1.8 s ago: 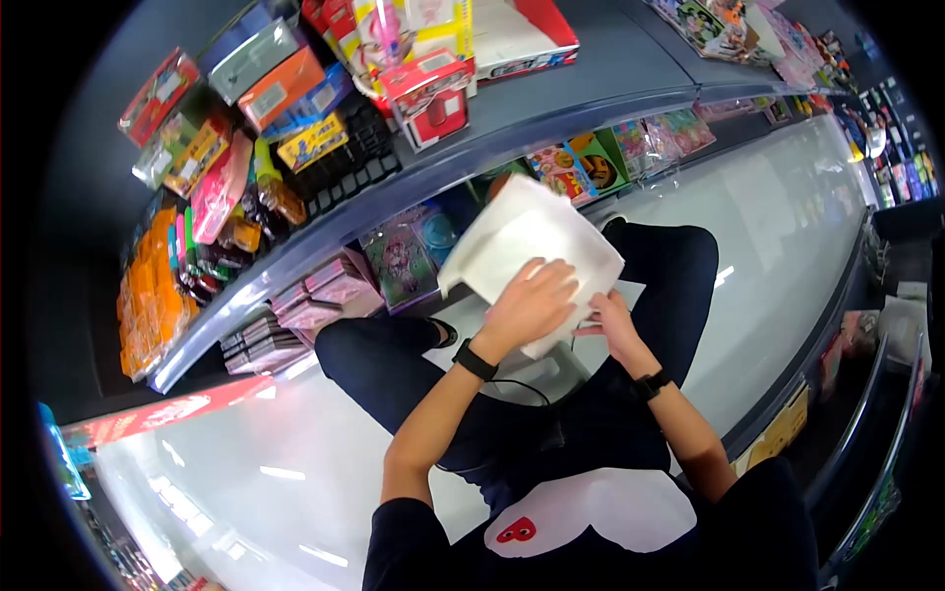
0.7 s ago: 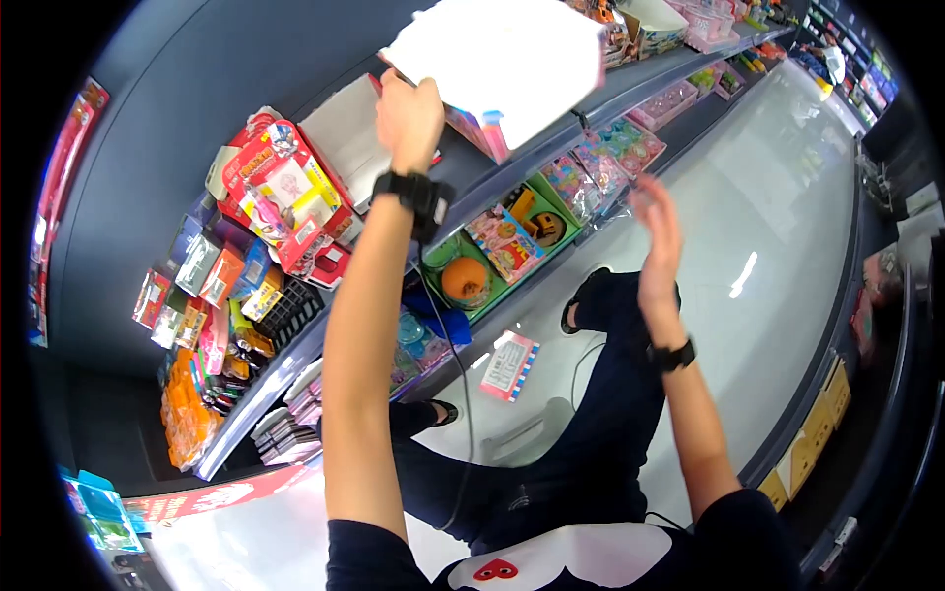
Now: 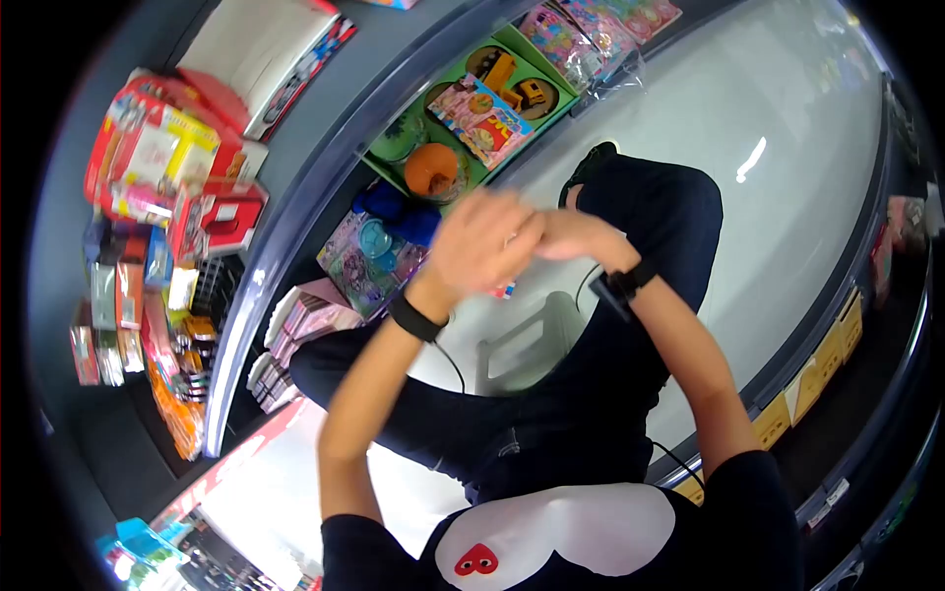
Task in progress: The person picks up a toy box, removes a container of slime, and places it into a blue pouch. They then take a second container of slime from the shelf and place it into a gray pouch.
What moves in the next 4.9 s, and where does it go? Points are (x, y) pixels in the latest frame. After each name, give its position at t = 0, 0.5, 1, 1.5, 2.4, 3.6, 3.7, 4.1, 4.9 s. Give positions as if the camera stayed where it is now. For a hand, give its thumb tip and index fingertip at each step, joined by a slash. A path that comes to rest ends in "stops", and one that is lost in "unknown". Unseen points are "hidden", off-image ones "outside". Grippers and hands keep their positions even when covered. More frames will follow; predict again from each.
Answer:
pink and blue Dining Cabin toy box: (505, 290) (505, 290) (503, 261) (518, 279) (485, 262) (438, 295) (423, 302) (405, 308) (384, 341)
pink and blue Dining Cabin toy box: (480, 118) (487, 127) (485, 142) (501, 139) (589, 170) (509, 234) (517, 232) (480, 229) (396, 317)
left hand: (518, 239)/(536, 222) (486, 289)/(466, 269) (506, 274)/(478, 253) (513, 276)/(486, 273) (477, 270)/(470, 244) (448, 324)/(437, 335) (412, 315)/(403, 323) (387, 324)/(371, 336) (394, 332)/(373, 349)
right hand: (514, 248)/(518, 232) (505, 142)/(534, 131) (490, 127)/(504, 130) (525, 163)/(535, 169) (689, 242)/(695, 218) (609, 259)/(581, 239) (640, 241)/(602, 216) (589, 248)/(548, 229) (473, 344)/(474, 335)

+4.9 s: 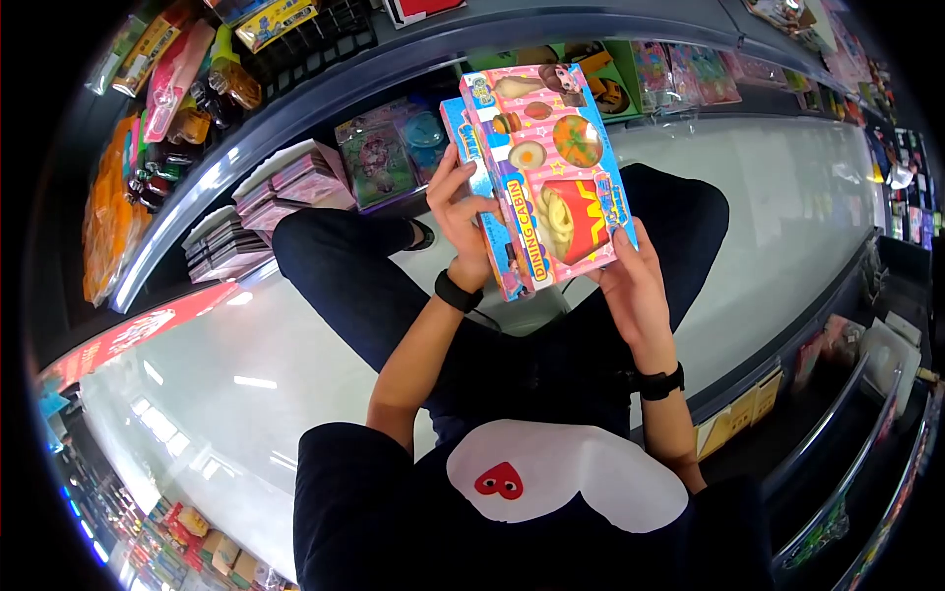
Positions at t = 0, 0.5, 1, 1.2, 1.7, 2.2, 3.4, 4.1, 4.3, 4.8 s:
pink and blue Dining Cabin toy box: (484, 199) (522, 178) (493, 130) (485, 120) (525, 154) (487, 147) (579, 133) hidden hidden hidden
pink and blue Dining Cabin toy box: (549, 173) (585, 165) (584, 183) (565, 183) (668, 199) (590, 175) (551, 112) hidden hidden outside
left hand: (516, 191)/(488, 197) (518, 169)/(519, 141) (537, 194)/(498, 138) (470, 152)/(489, 132) (528, 195)/(520, 159) (511, 189)/(519, 160) (596, 179)/(507, 126) unknown
right hand: (621, 227)/(608, 224) (654, 225)/(647, 217) (603, 236)/(608, 228) (582, 222)/(597, 202) (652, 233)/(646, 204) (572, 248)/(608, 220) (603, 130)/(596, 109) (750, 84)/(709, 54) (739, 76)/(705, 57) (719, 74)/(697, 68)

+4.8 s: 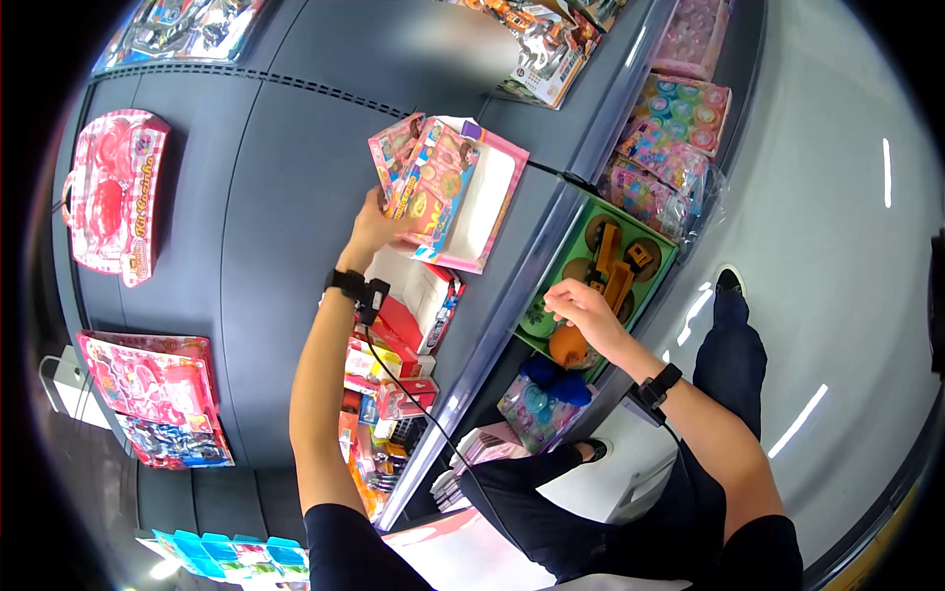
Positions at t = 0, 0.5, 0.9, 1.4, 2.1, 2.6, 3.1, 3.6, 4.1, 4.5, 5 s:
pink and blue Dining Cabin toy box: (399, 160) (386, 174) (417, 187) (429, 190) hidden hidden hidden (415, 174) stops
light blue turtle-shaped container: (536, 399) (536, 399) (536, 399) (536, 399) (536, 399) (536, 399) (533, 387) (467, 402) (461, 205) (473, 200) (473, 200)
blue fabric pouch with black trim: (558, 381) (558, 381) (558, 381) (558, 381) (558, 381) (558, 381) (565, 388) (561, 385) (555, 381) (544, 402) (575, 466)
left hand: (415, 218)/(388, 189) (365, 159)/(348, 139) (433, 157)/(412, 144) (416, 196)/(394, 144) (521, 479)/(537, 462) (541, 419)/(525, 408) (546, 394)/(521, 382) (460, 429)/(433, 385) (464, 223)/(451, 172) (447, 339)/(445, 297) (566, 476)/(561, 462)
right hand: (549, 300)/(547, 303) (551, 294)/(553, 298) (555, 298)/(557, 300) (562, 293)/(564, 295) (543, 337)/(548, 343) (584, 395)/(590, 391) (567, 416)/(561, 392) (525, 416)/(523, 410) (534, 412)/(534, 407) (531, 416)/(531, 412) (561, 522)/(545, 514)

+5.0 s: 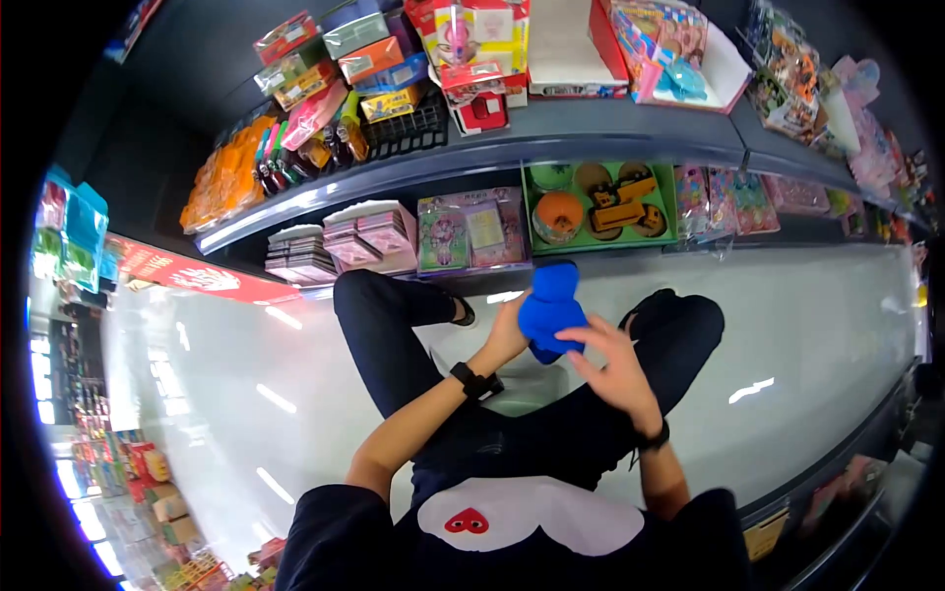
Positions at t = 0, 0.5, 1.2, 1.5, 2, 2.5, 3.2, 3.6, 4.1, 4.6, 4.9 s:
blue fabric pouch with black trim: (552, 312) (496, 293) (570, 303) (585, 279) (572, 292) (623, 293) (686, 282) (667, 286) (708, 281) (718, 289) (773, 260)
gray-green plastic stool: (524, 387) (524, 387) (593, 375) (592, 372) (623, 352) (640, 378) (675, 365) (656, 370) (705, 365) stops
left hand: (545, 315)/(549, 298) (490, 282)/(500, 275) (579, 284)/(584, 282) (577, 290)/(586, 287) (583, 288)/(582, 289) (618, 290)/(620, 292) (693, 279)/(692, 276) (679, 282)/(671, 280) (727, 268)/(727, 272) (746, 284)/(739, 284) (798, 243)/(791, 250)
right hand: (574, 359)/(564, 340) (596, 421)/(595, 420) (662, 396)/(659, 398) (666, 401)/(664, 403) (660, 354)/(658, 358) (700, 393)/(697, 395) (741, 384)/(738, 387) (732, 403)/(729, 406) (771, 385)/(769, 388) (841, 329)/(841, 326) (798, 269)/(791, 235)

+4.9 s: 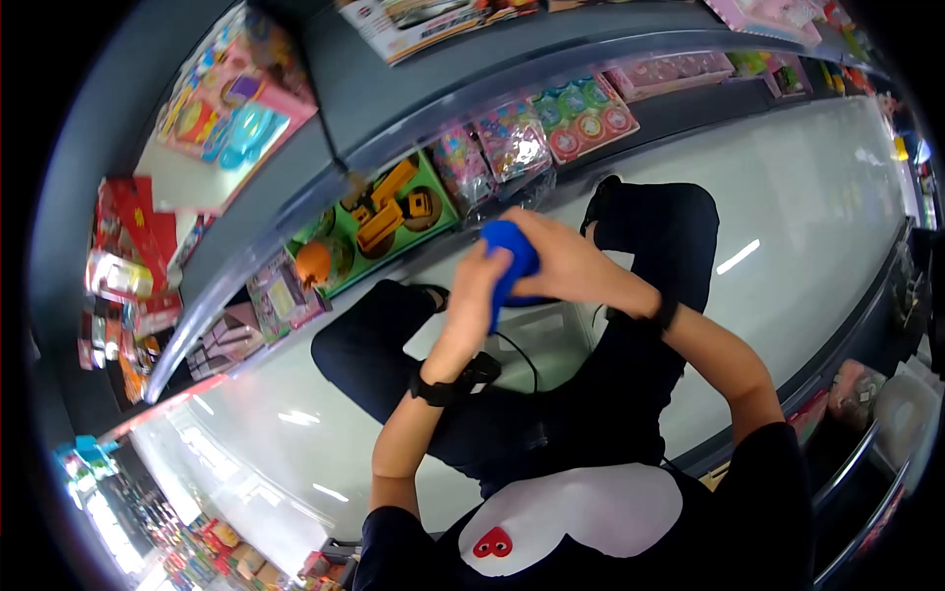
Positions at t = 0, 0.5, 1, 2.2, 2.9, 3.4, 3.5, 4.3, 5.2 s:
blue fabric pouch with black trim: (509, 260) (526, 219) (546, 206) (663, 133) (679, 133) (677, 143) (681, 129) (689, 152) (635, 146)
left hand: (499, 251)/(511, 252) (487, 138)/(436, 137) (455, 175)/(455, 177) (497, 173)/(486, 171) (511, 191)/(507, 177) (489, 199)/(487, 192) (486, 187)/(488, 186) (571, 165)/(563, 156) (522, 169)/(539, 167)
right hand: (515, 293)/(502, 227) (517, 230)/(517, 228) (551, 207)/(549, 205) (686, 97)/(678, 101) (712, 110)/(706, 111) (708, 122)/(702, 121) (710, 111)/(703, 110) (732, 125)/(725, 124) (637, 124)/(629, 122)

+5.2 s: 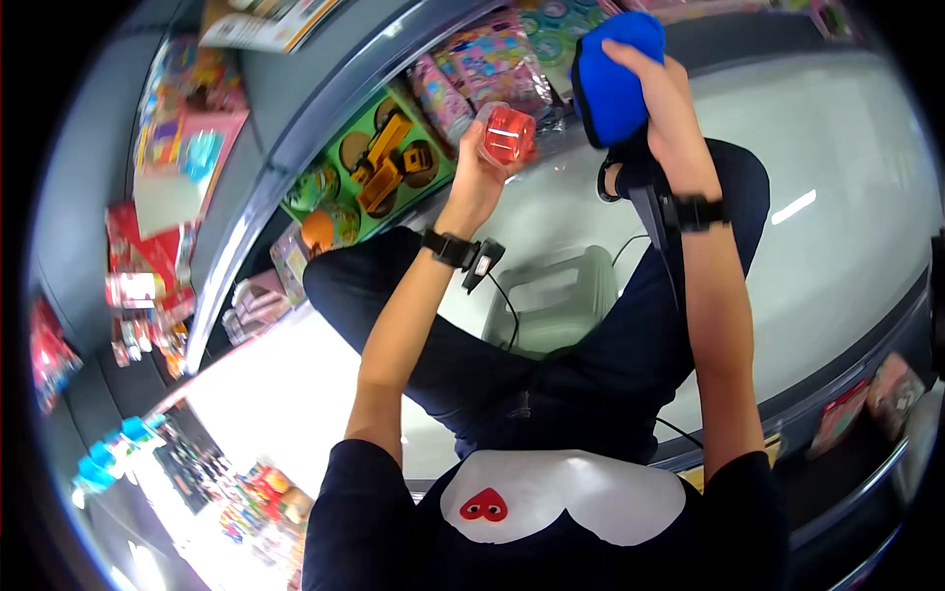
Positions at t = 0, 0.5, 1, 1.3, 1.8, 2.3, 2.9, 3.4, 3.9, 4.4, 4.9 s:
blue fabric pouch with black trim: (617, 77) (485, 221) (468, 239) (465, 278) (466, 282) (468, 286) (496, 268) (500, 264) (474, 283) (484, 273) (475, 263)
clear tub of pink slime: (506, 136) (444, 243) (419, 272) (418, 291) (417, 295) (415, 297) (414, 255) (420, 222) (434, 229) (423, 258) (411, 250)
left hand: (478, 121)/(509, 114) (458, 272)/(456, 206) (416, 314)/(434, 220) (382, 326)/(442, 256) (381, 329)/(450, 259) (368, 328)/(446, 264) (347, 224)/(425, 202) (372, 204)/(432, 188) (452, 246)/(421, 205) (444, 270)/(419, 237) (436, 260)/(388, 223)
right hand: (613, 48)/(609, 47) (477, 224)/(493, 183) (456, 250)/(469, 206) (440, 292)/(467, 248) (438, 298)/(469, 253) (438, 302)/(470, 256) (519, 266)/(523, 225) (512, 256)/(522, 217) (472, 272)/(484, 256) (480, 231)/(476, 226) (468, 239)/(472, 217)

